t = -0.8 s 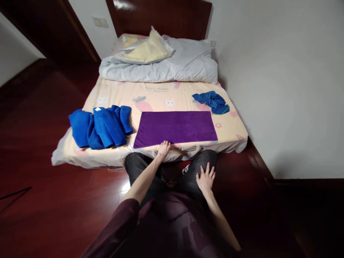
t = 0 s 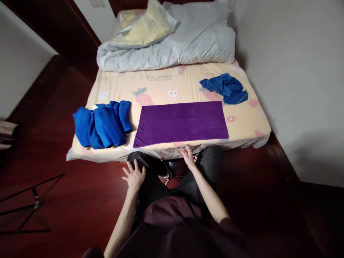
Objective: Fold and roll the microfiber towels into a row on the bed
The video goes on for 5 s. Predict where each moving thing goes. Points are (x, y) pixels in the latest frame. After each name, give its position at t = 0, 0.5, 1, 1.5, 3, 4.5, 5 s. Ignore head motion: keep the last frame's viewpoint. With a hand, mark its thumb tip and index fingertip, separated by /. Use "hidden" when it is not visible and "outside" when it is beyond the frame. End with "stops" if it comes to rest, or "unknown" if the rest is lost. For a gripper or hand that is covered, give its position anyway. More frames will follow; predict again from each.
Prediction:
purple microfiber towel: (182, 123) (182, 123) (182, 123) (182, 123) (182, 122) (181, 120) (177, 116)
left hand: (144, 166)/(137, 160) (144, 165)/(133, 160) (143, 165)/(133, 160) (146, 163)/(144, 157) (185, 101)/(184, 101) (182, 98)/(182, 97) (176, 75)/(173, 73)
right hand: (181, 150)/(182, 145) (182, 144)/(185, 141) (182, 140)/(182, 141) (184, 141)/(183, 140) (185, 146)/(184, 144) (185, 139)/(183, 146) (197, 141)/(195, 150)

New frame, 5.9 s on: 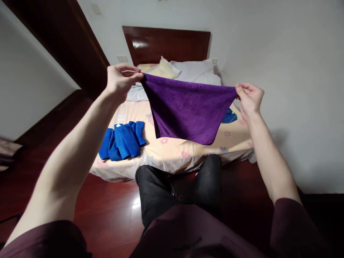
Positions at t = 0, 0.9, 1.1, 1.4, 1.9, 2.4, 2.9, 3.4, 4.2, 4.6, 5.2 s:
purple microfiber towel: (187, 110) (179, 130) (179, 132) (180, 112) (179, 133) (181, 135) (179, 140) stops
left hand: (150, 76)/(141, 73) (138, 110)/(134, 105) (147, 110)/(144, 107) (155, 94)/(151, 92) (160, 143)/(159, 143) (161, 150)/(158, 148) (158, 157)/(155, 156) (172, 137)/(170, 132) (172, 136)/(171, 131) (179, 159)/(182, 152) (158, 161)/(163, 156)
right hand: (235, 82)/(235, 87) (221, 113)/(225, 111) (210, 112)/(213, 111) (206, 99)/(210, 99) (200, 142)/(203, 143) (197, 150)/(204, 149) (201, 155)/(204, 154) (181, 137)/(182, 131) (191, 133)/(193, 129) (187, 156)/(184, 148) (200, 156)/(193, 152)

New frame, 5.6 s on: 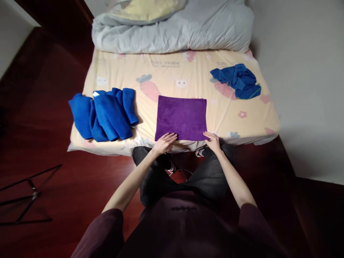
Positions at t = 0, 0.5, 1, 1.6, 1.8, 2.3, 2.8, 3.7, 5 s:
left hand: (172, 144)/(177, 138) (173, 144)/(180, 140) (159, 138)/(162, 135) (157, 132)/(159, 132) (158, 132)/(159, 134) (157, 130)/(157, 134) (157, 130)/(158, 134) (155, 132)/(155, 134) (158, 142)/(161, 136)
right hand: (206, 139)/(202, 135) (206, 139)/(202, 137) (203, 134)/(201, 132) (205, 131)/(206, 131) (205, 131)/(206, 133) (206, 130)/(205, 133) (206, 130)/(206, 132) (207, 130)/(207, 131) (211, 138)/(208, 133)

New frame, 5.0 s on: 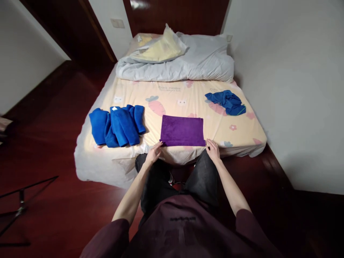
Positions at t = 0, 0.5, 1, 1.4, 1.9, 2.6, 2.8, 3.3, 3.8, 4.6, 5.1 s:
left hand: (161, 150)/(164, 144) (162, 148)/(167, 141) (162, 146)/(167, 140) (159, 149)/(165, 145) (161, 146)/(161, 145) (159, 142)/(157, 146) (159, 142)/(156, 146) (158, 143)/(156, 147) (158, 144)/(156, 147) (175, 150)/(179, 145) (184, 149)/(187, 142)
right hand: (208, 146)/(205, 142) (203, 147)/(197, 142) (205, 145)/(200, 141) (206, 147)/(202, 144) (205, 146)/(202, 143) (204, 143)/(204, 144) (204, 143)/(203, 144) (204, 144)/(204, 143) (203, 145)/(204, 142) (200, 146)/(197, 142) (200, 149)/(194, 142)

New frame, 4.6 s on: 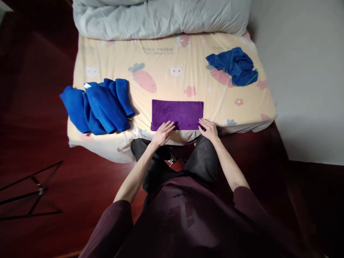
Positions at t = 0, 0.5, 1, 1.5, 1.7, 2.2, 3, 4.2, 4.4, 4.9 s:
left hand: (172, 133)/(177, 126) (182, 130)/(185, 122) (159, 129)/(161, 120) (155, 124)/(155, 122) (152, 119)/(152, 123) (151, 119)/(150, 123) (150, 118)/(149, 122) (158, 123)/(162, 114) (156, 118)/(157, 113) (153, 109)/(150, 113)
right hand: (200, 126)/(197, 122) (200, 129)/(193, 121) (202, 127)/(195, 120) (204, 125)/(200, 121) (202, 121)/(201, 123) (202, 121)/(202, 124) (203, 121)/(203, 126) (198, 124)/(192, 115) (201, 120)/(195, 115) (199, 112)/(199, 113)

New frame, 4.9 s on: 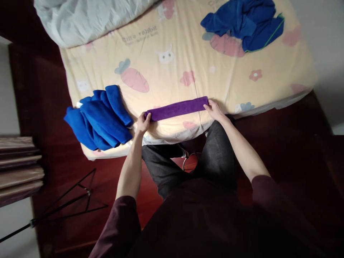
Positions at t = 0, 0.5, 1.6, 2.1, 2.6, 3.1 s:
purple microfiber towel: (177, 109) (176, 108) (178, 107) (179, 106) (152, 94) (96, 101)
left hand: (150, 112)/(148, 117) (149, 110)/(148, 115) (158, 122)/(159, 121) (156, 102)/(155, 104) (124, 79)/(121, 78) (39, 83)/(52, 81)
right hand: (202, 104)/(202, 104) (201, 98)/(201, 99) (198, 94)/(196, 89) (201, 107)/(195, 100) (184, 109)/(183, 105) (141, 128)/(139, 122)

